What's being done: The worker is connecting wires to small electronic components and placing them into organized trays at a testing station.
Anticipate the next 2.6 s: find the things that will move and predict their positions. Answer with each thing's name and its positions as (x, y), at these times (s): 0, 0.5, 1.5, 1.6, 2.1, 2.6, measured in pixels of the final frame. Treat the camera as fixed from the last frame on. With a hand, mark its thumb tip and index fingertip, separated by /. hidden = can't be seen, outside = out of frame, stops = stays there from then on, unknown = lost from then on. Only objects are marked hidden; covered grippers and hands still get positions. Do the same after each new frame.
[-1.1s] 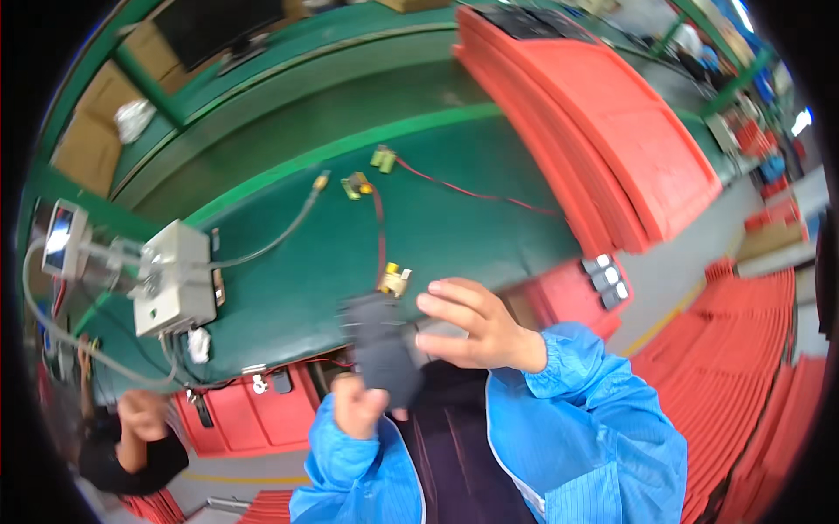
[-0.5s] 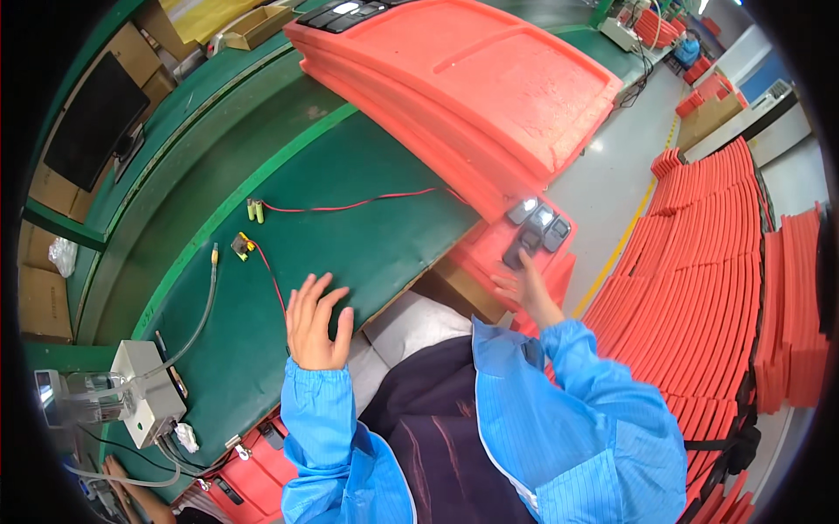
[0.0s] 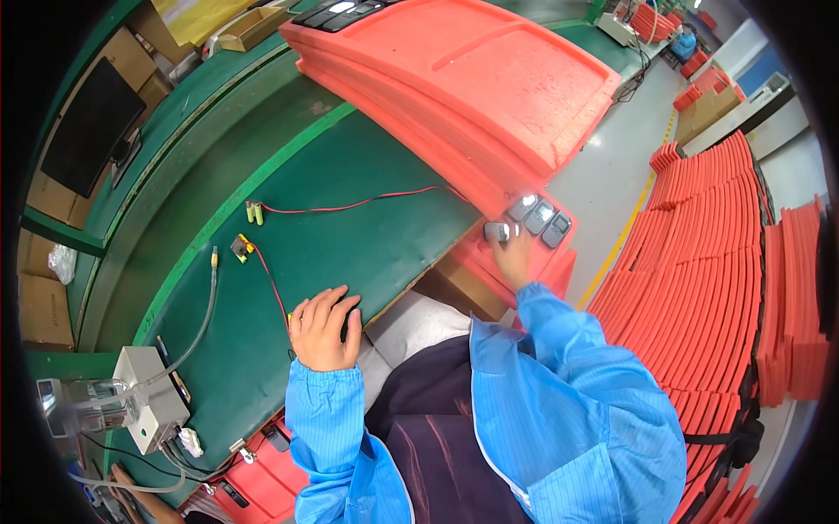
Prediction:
left hand: (352, 313)/(352, 299) (342, 306)/(342, 297) (196, 247)/(198, 243) (199, 245)/(201, 241) (203, 235)/(205, 233) (208, 223)/(209, 220)
right hand: (496, 235)/(508, 221) (481, 243)/(490, 235) (209, 240)/(203, 230) (211, 238)/(205, 229) (214, 233)/(208, 226) (218, 221)/(213, 211)

